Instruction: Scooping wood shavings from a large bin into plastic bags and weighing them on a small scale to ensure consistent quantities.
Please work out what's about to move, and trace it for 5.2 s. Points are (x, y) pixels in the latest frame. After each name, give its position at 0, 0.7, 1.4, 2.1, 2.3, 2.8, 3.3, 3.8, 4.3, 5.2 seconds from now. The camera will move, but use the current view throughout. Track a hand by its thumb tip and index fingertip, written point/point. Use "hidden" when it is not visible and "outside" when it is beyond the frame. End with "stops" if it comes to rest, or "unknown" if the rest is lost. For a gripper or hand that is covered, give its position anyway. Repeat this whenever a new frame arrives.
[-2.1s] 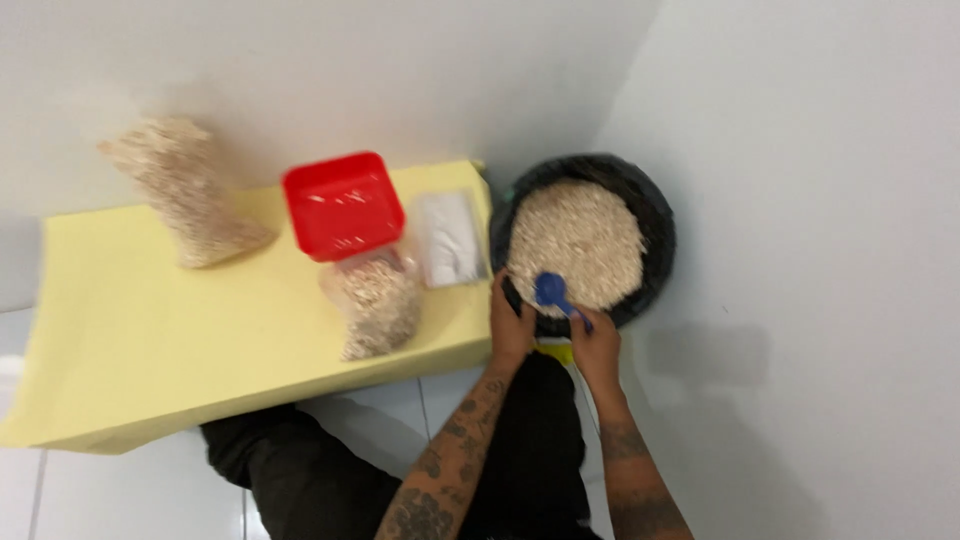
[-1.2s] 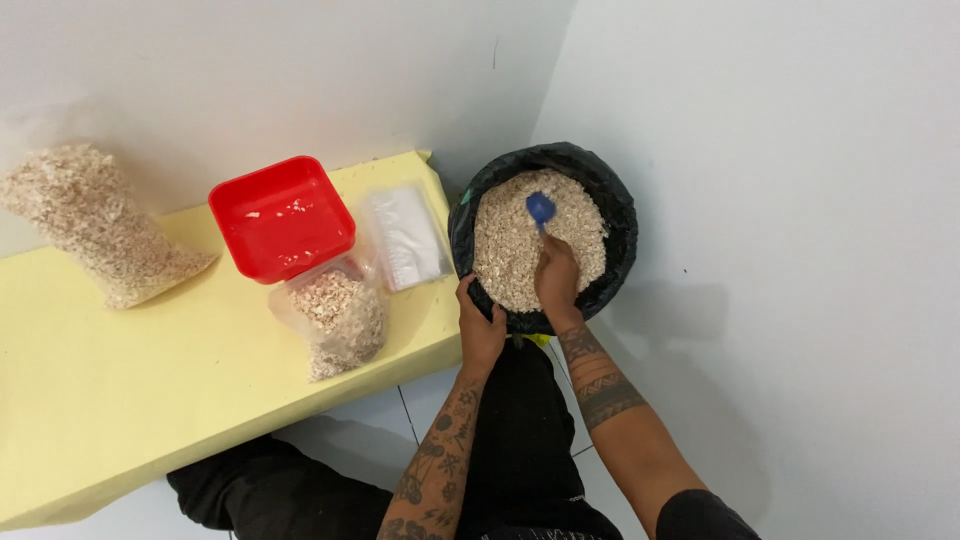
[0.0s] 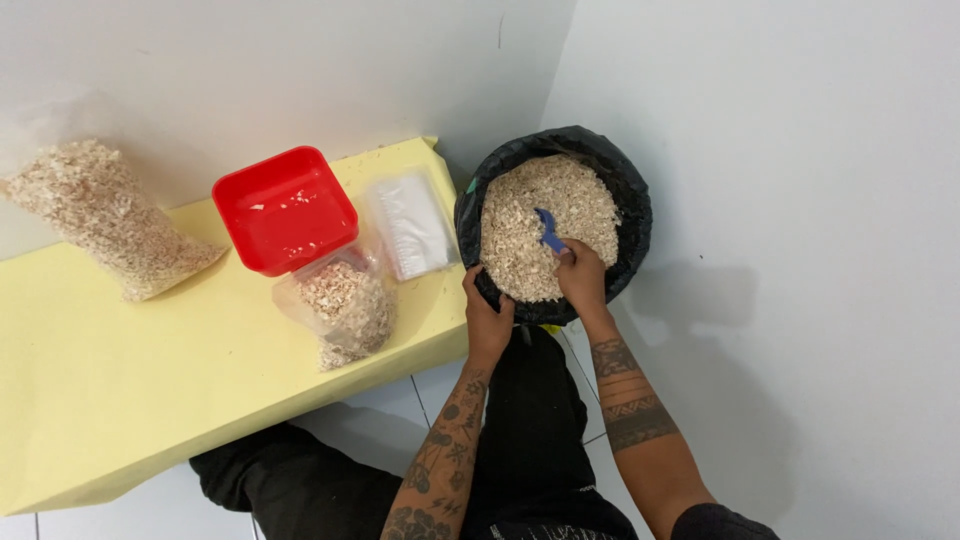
blue plastic scoop: (549, 231) (546, 253) (557, 241) (499, 214) (426, 244) (379, 293) (354, 301) (360, 297) (448, 256) (542, 256)
partly filled clear bag of shavings: (342, 307) (342, 307) (342, 307) (342, 307) (342, 307) (349, 319) (349, 325) (348, 327) stops
left hand: (499, 295)/(480, 265) (500, 294)/(479, 263) (521, 286)/(499, 251) (402, 322)/(361, 299) (361, 330)/(339, 312) (359, 335)/(323, 308) (376, 337)/(324, 310) (372, 348)/(317, 317) (404, 348)/(337, 323) (533, 329)/(524, 284)
right hand: (568, 251)/(560, 242) (572, 283)/(569, 267) (575, 274)/(574, 256) (532, 251)/(532, 229) (469, 281)/(467, 255) (418, 324)/(411, 298) (411, 324)/(391, 304) (410, 336)/(401, 311) (496, 292)/(492, 273) (557, 282)/(550, 268)

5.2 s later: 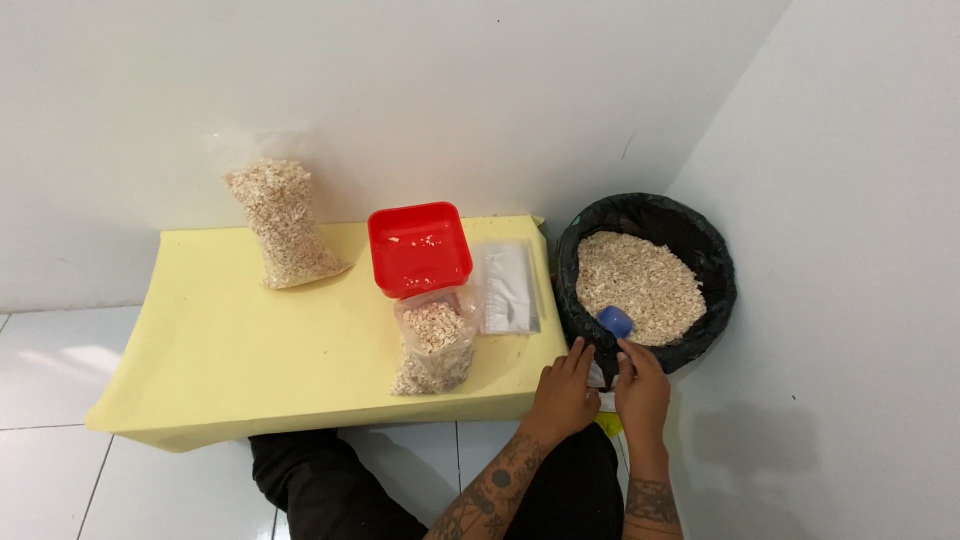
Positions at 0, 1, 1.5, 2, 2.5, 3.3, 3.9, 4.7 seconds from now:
partly filled clear bag of shavings: (437, 343) (439, 343) (423, 333) (429, 333) (431, 337) (425, 341) (436, 338) (430, 244)
left hand: (591, 393)/(591, 348) (445, 405)/(411, 370) (453, 374)/(401, 326) (451, 363)/(402, 329) (448, 368)/(402, 332) (440, 374)/(397, 338) (451, 375)/(405, 339) (447, 306)/(388, 256)
right hand: (625, 354)/(620, 339) (489, 358)/(492, 323) (454, 371)/(458, 341) (465, 361)/(464, 333) (467, 356)/(463, 338) (463, 357)/(457, 345) (466, 358)/(462, 345) (465, 281)/(466, 273)

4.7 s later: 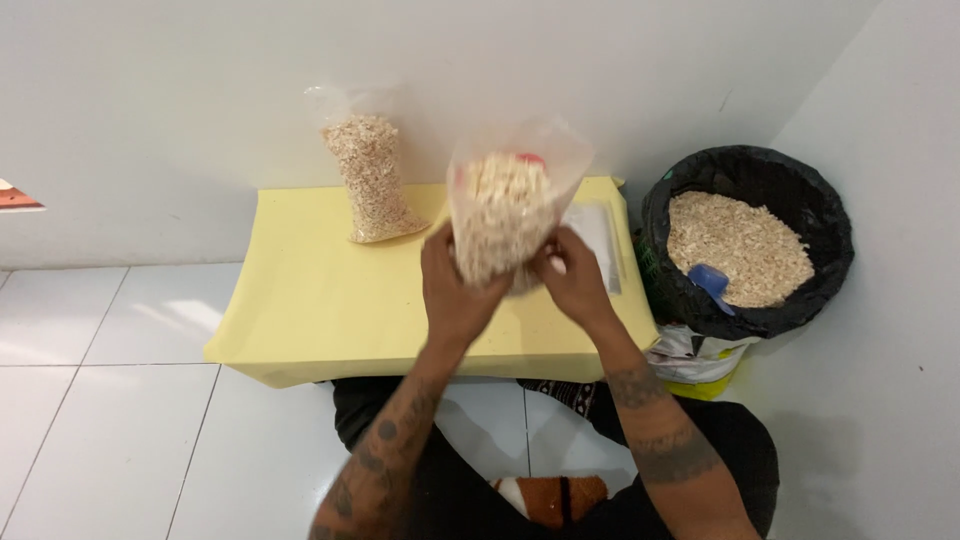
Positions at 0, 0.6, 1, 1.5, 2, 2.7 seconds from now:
partly filled clear bag of shavings: (502, 210) (516, 150) (514, 160) (509, 167) (503, 177) (503, 177)
left hand: (517, 272)/(461, 222) (515, 193)/(493, 155) (501, 210)/(484, 170) (496, 216)/(463, 171) (473, 311)/(448, 298) (485, 342)/(473, 326)
right hand: (532, 251)/(532, 244) (519, 212)/(525, 186) (530, 213)/(534, 193) (526, 217)/(551, 183) (528, 323)/(532, 332) (521, 329)/(525, 331)

